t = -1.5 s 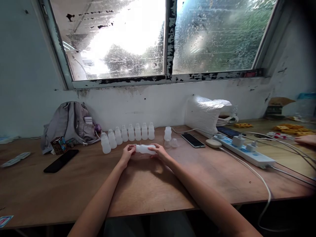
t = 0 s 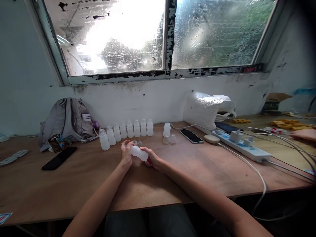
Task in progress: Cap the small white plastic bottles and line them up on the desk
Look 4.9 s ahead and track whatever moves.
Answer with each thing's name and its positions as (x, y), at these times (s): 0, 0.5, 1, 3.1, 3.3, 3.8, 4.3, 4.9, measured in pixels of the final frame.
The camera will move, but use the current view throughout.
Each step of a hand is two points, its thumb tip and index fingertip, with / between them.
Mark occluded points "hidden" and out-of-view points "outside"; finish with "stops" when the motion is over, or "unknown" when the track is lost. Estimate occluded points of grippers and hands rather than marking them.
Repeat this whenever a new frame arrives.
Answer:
white baby bottle: (140, 153) (139, 152) (138, 154) hidden (137, 146) (145, 149) stops
clear dome cap: (173, 139) (173, 139) (173, 139) (173, 138) (174, 132) (159, 139) (155, 144) (155, 147)
left hand: (132, 141)/(129, 140) (135, 141)/(135, 141) (136, 145)/(136, 144) unknown
right hand: (142, 147)/(141, 156) (139, 159)/(140, 148) (139, 162)/(141, 156) (172, 138)/(172, 135) (173, 132)/(175, 130) (162, 135)/(162, 137) (156, 138)/(157, 143) (155, 139)/(160, 148)

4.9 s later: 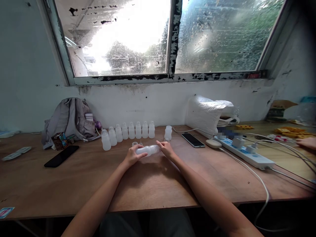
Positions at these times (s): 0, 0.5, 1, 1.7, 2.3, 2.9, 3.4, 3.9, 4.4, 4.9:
white baby bottle: (146, 151) (140, 154) (142, 155) (149, 147) (144, 146) (147, 144) (157, 139) (158, 137) (159, 135) (158, 132)
clear dome cap: (156, 149) (150, 153) (151, 155) (152, 137) (144, 137) (147, 136) (158, 131) (158, 131) (159, 129) (159, 125)
left hand: (146, 154)/(145, 148) (134, 142)/(137, 147) (138, 145)/(141, 149) (149, 158)/(148, 149) (147, 156)/(143, 152) stops
right hand: (157, 141)/(160, 150) (153, 146)/(154, 156) (154, 148)/(152, 156) (158, 138)/(153, 143) (148, 147)/(147, 146) (149, 151)/(150, 144) (158, 144)/(163, 140) (156, 146)/(155, 146) (158, 144)/(157, 143) (159, 142)/(158, 139)

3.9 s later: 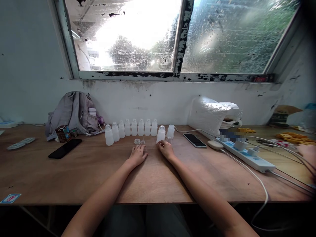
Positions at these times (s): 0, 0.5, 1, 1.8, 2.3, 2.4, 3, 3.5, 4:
white baby bottle: (161, 135) (162, 133) (161, 130) stops
clear dome cap: (162, 128) (163, 127) (163, 123) stops
white collar ring: (137, 142) (137, 142) (137, 142) (137, 140) (140, 138) (142, 140) (145, 145) (146, 147) (149, 145)
clear silicone nipple: (143, 142) (143, 142) (143, 142) (143, 142) (146, 145) (148, 147) (149, 147) (148, 147) (150, 145)
left hand: (148, 153)/(146, 147) (147, 153)/(146, 147) (147, 153)/(146, 147) (140, 145)/(138, 140) (141, 140)/(140, 139) (143, 141)/(143, 140) (147, 147)/(147, 144) (145, 143)/(145, 144) (147, 142)/(150, 142)
right hand: (158, 144)/(157, 144) (161, 142)/(160, 141) (161, 140)/(160, 136) (145, 141)/(145, 138) (147, 146)/(147, 145) (148, 149)/(147, 146) (149, 148)/(147, 146) (148, 150)/(145, 144) (150, 145)/(151, 145)

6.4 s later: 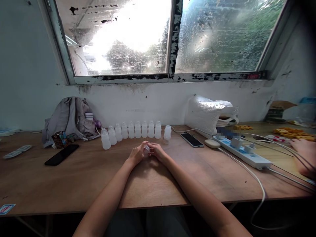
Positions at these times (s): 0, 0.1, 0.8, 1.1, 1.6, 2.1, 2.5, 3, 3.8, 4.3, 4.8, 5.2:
white baby bottle: (167, 132) (167, 132) (167, 132) (167, 132) (167, 132) (165, 131) (172, 131) (148, 145) stops
white collar ring: (147, 150) (147, 150) (145, 148) (145, 149) (143, 148) (141, 148) (141, 148) (140, 143) stops
left hand: (145, 149)/(148, 142) (144, 149)/(147, 142) (150, 149)/(146, 144) (149, 151)/(147, 143) (144, 150)/(145, 146) (143, 149)/(144, 145) (143, 149)/(143, 144) (138, 140)/(139, 144) (140, 141)/(140, 143) (141, 141)/(141, 143) (140, 142)/(141, 142) (140, 140)/(139, 145)
right hand: (148, 144)/(147, 145) (148, 144)/(147, 145) (147, 143)/(147, 146) (149, 143)/(148, 146) (169, 137)/(172, 137) (163, 133)/(169, 131) (169, 132)/(175, 131) (150, 148)/(151, 141) stops

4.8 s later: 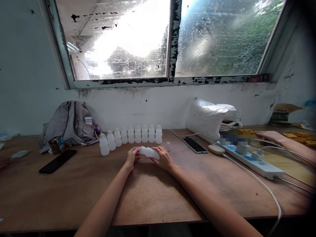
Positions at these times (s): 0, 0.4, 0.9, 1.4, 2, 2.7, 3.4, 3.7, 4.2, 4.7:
white baby bottle: (151, 153) (150, 152) (149, 150) (151, 152) (150, 153) (148, 160) (148, 151) (143, 151) stops
white collar ring: (142, 150) (142, 150) (141, 149) (143, 149) (142, 150) (143, 156) (145, 144) (143, 143) (145, 143) (149, 146)
clear silicone nipple: hidden hidden hidden hidden hidden hidden (143, 139) (143, 139) (147, 139) (152, 143)
left hand: (140, 148)/(141, 148) (140, 146)/(139, 151) (140, 145)/(139, 153) (141, 147)/(142, 147) (140, 147)/(139, 146) (142, 148)/(139, 145) (147, 148)/(146, 147) (144, 148)/(144, 146) stops
right hand: (151, 157)/(151, 148) (151, 157)/(151, 148) (153, 155)/(150, 147) (151, 157)/(151, 149) (151, 158)/(151, 150) (148, 155)/(146, 161) (151, 149)/(146, 151) (157, 150)/(155, 146) (169, 147)/(168, 140) (167, 143)/(167, 141)

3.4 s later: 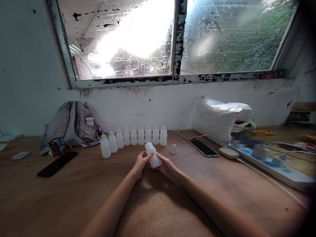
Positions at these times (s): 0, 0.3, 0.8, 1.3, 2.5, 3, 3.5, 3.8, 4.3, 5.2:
white baby bottle: (153, 156) (148, 155) (147, 154) (147, 154) (149, 156) (148, 156) (147, 157) (147, 157) (147, 157) (156, 165)
clear dome cap: (174, 149) (174, 149) (175, 150) (170, 148) (162, 153) (161, 154) (160, 154) (159, 155) (159, 156) (169, 166)
white collar ring: (149, 147) (147, 145) (149, 145) (153, 149) (157, 154) (157, 154) (156, 155) (156, 155) (155, 156) (164, 166)
clear silicone nipple: (147, 142) (147, 141) (151, 141) (157, 146) (161, 153) (160, 153) (159, 154) (159, 155) (159, 156) hidden
left hand: (151, 152)/(150, 150) (148, 151)/(148, 149) (146, 149)/(146, 148) (147, 151)/(146, 150) (147, 154)/(147, 152) (146, 154)/(146, 152) (145, 153)/(143, 153) (144, 154)/(143, 153) (145, 154)/(143, 153) (149, 154)/(149, 159)
right hand: (156, 153)/(151, 154) (162, 153)/(160, 149) (175, 150)/(174, 143) (173, 146)/(173, 144) (165, 152)/(165, 149) (165, 153)/(164, 150) (164, 155)/(164, 152) (164, 155)/(164, 152) (163, 156)/(164, 153) (164, 152)/(163, 160)

